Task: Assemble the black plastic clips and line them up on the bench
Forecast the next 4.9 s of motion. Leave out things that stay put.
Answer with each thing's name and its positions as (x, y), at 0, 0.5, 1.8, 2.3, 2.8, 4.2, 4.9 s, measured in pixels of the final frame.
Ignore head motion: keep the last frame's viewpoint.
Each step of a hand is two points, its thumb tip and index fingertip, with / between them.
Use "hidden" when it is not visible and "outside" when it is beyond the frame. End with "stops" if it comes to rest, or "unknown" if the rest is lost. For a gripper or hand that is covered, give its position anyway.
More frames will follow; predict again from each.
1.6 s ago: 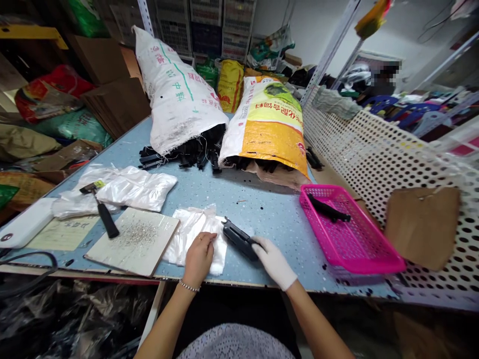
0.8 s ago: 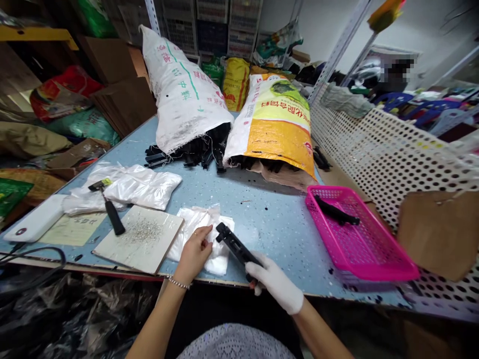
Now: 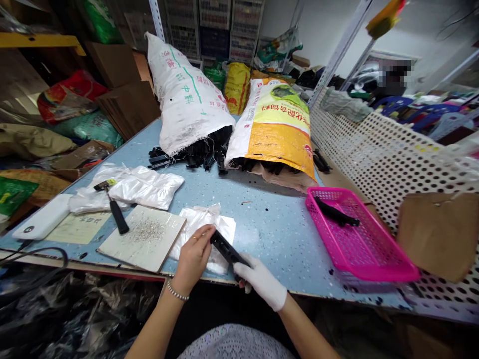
black plastic clip: (229, 252) (230, 242) hidden hidden hidden hidden hidden
clear plastic bag: (211, 233) (230, 240) hidden hidden hidden hidden hidden
black plastic clip: hidden hidden hidden hidden hidden (249, 260) (249, 280)
left hand: (208, 241)/(217, 228) (234, 288)/(249, 257) (143, 286)/(140, 280) unknown
right hand: (232, 265)/(231, 263) (235, 265)/(230, 255) (245, 279)/(238, 278) (263, 242)/(261, 239) (320, 131)/(315, 129) (253, 277)/(254, 255) (269, 253)/(262, 250)

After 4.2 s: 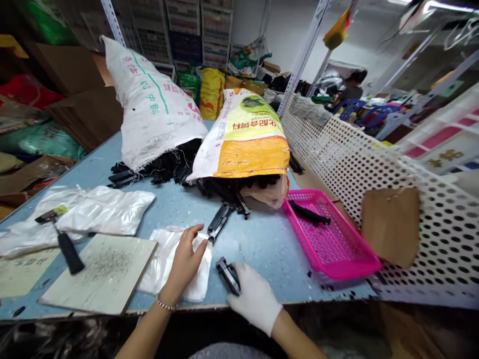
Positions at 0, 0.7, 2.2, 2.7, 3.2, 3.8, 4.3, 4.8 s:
black plastic clip: (228, 276) (224, 338) (254, 274) stops
black plastic clip: (238, 200) (238, 200) (242, 208) (235, 262) (215, 271) (216, 278) (234, 292) (234, 292)
black plastic clip: (219, 220) (219, 220) (219, 220) (219, 220) (219, 220) (219, 220) (210, 224) (217, 276)
left hand: (205, 240)/(203, 227) (231, 302)/(217, 266) (246, 256)/(240, 237) unknown
right hand: (232, 297)/(233, 270) (241, 274)/(236, 270) (249, 210)/(248, 215) (250, 243)/(247, 246) (230, 285)/(237, 288) (231, 248)/(229, 250) (220, 238)/(220, 223) (230, 248)/(237, 246)

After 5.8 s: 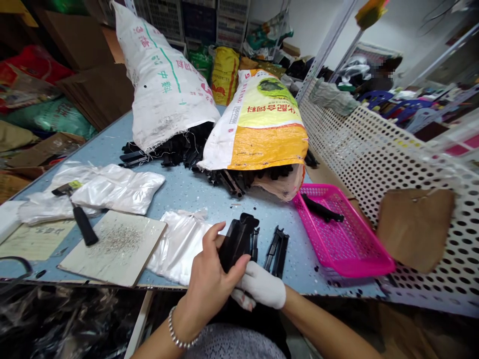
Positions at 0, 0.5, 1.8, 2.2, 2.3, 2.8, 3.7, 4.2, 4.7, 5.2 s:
black plastic clip: (236, 245) (237, 257) (236, 258) (258, 261) stops
black plastic clip: hidden hidden (229, 180) (226, 225) (230, 234) (230, 263) (218, 244) (217, 246) (242, 253) (242, 253)
black plastic clip: hidden hidden hidden hidden hidden hidden hidden hidden (255, 186) (232, 233)
left hand: (240, 254)/(222, 223) (239, 267)/(233, 234) (234, 241)/(233, 232) (220, 225)/(218, 211) (232, 232)/(227, 213) (237, 248)/(240, 243) (221, 233)/(224, 223) (221, 237)/(210, 226) (233, 239)/(230, 226) (242, 239)/(236, 225)
right hand: (226, 273)/(236, 293) (249, 249)/(249, 245) (232, 186)/(235, 187) (239, 219)/(238, 234) (255, 225)/(248, 234) (243, 231)/(250, 229) (223, 274)/(232, 285) (235, 203)/(236, 203) (257, 185)/(251, 194) (257, 231)/(250, 236)

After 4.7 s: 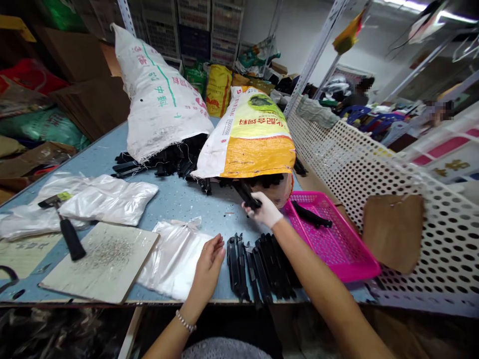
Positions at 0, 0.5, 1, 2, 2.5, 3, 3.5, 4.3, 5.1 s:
black plastic clip: (246, 194) (224, 241) (219, 256) (214, 262) (205, 271) (202, 275) (220, 305) (215, 283) (199, 277)
clear plastic bag: hidden hidden hidden hidden hidden hidden (178, 255) (176, 258) (196, 275)
left hand: (225, 248)/(223, 234) (233, 247)/(228, 233) (226, 243)/(229, 244) (217, 244)/(224, 243) (207, 265)/(212, 255) (199, 260)/(209, 254) (201, 275)/(208, 280) (176, 263)/(186, 253) (197, 331)/(218, 300)
right hand: (248, 193)/(243, 202) (248, 238)/(241, 244) (234, 238)/(235, 255) (219, 297)/(228, 300) (216, 298)/(225, 329) (214, 295)/(219, 331) (238, 324)/(234, 299) (224, 285)/(206, 305) (201, 294)/(196, 297)

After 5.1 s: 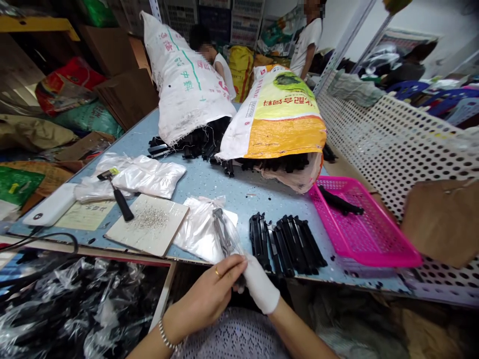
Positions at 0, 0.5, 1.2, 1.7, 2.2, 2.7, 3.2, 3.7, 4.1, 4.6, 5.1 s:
black plastic clip: (272, 248) (272, 248) (272, 248) (272, 248) (272, 248) (272, 248) (272, 248) (272, 248) (272, 248) (272, 248) (255, 242)
black plastic clip: (257, 239) (259, 245) (249, 197) (248, 241) (253, 244) (247, 248) (235, 250) (232, 251) (228, 236) hidden hidden
clear plastic bag: hidden (205, 226) (205, 226) (205, 224) (205, 225) (206, 226) (206, 225) (205, 222) (221, 233) hidden hidden
right hand: (230, 257)/(225, 260) (261, 224)/(247, 226) (258, 209)/(260, 201) (258, 244)/(243, 256) (263, 245)/(245, 260) (259, 246)/(240, 264) (243, 244)/(227, 260) (240, 247)/(222, 271) (229, 257)/(226, 259) (278, 249)/(286, 248) (263, 252)/(266, 231)

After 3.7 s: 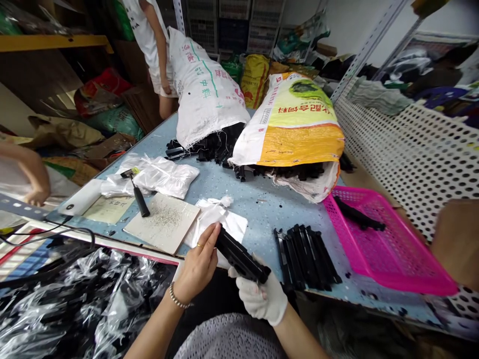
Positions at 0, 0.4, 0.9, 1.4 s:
black plastic clip: (287, 259) (287, 259) (287, 259) (261, 251)
black plastic clip: (241, 256) (237, 241) hidden hidden
clear plastic bag: (217, 225) (232, 237) hidden hidden
left hand: (212, 249)/(218, 226) (238, 286)/(255, 259) unknown
right hand: (249, 253)/(231, 275) (238, 262)/(234, 263) (288, 260)/(296, 259) (272, 261)/(276, 239)

